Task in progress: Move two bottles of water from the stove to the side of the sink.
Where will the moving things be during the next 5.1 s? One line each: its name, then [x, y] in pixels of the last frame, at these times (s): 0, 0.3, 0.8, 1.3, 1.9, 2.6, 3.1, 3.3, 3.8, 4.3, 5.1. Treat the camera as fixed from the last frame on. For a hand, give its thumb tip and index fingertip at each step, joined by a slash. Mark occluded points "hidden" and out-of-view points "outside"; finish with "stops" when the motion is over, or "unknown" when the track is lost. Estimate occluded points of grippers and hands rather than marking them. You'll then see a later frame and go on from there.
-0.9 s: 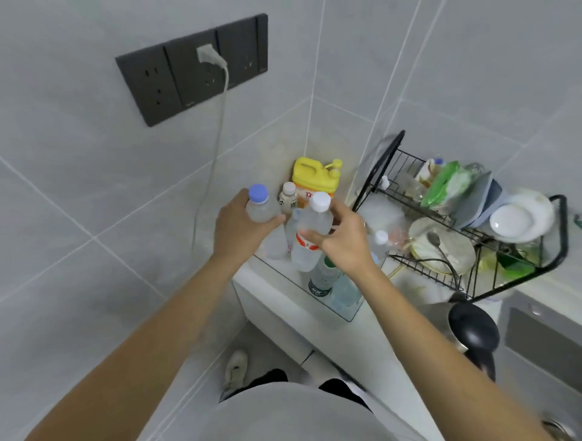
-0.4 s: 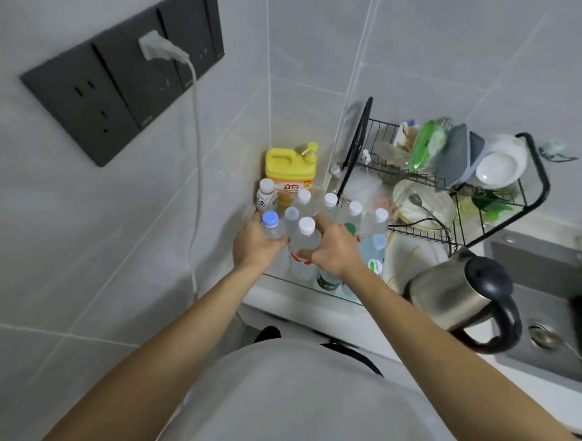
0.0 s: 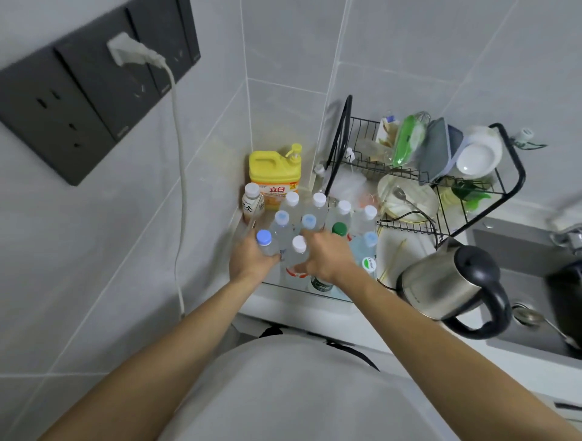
left hand: [285, 253]/[271, 238] [286, 257]/[273, 239] [263, 252]/[275, 246] [278, 251]/[272, 241] [280, 253]/[275, 245] [267, 249]/[268, 239] [266, 249]/[266, 240] [268, 251]/[268, 241] [279, 250]/[281, 243] [276, 254]/[279, 244] [279, 256]/[275, 245]
right hand: [290, 268]/[306, 246] [293, 269]/[306, 249] [298, 265]/[296, 250] [300, 262]/[298, 247] [307, 257]/[303, 246] [289, 245]/[311, 238] [287, 237]/[306, 235] [293, 248]/[309, 237] [314, 252]/[304, 246] [303, 258]/[305, 242] [302, 257]/[304, 240]

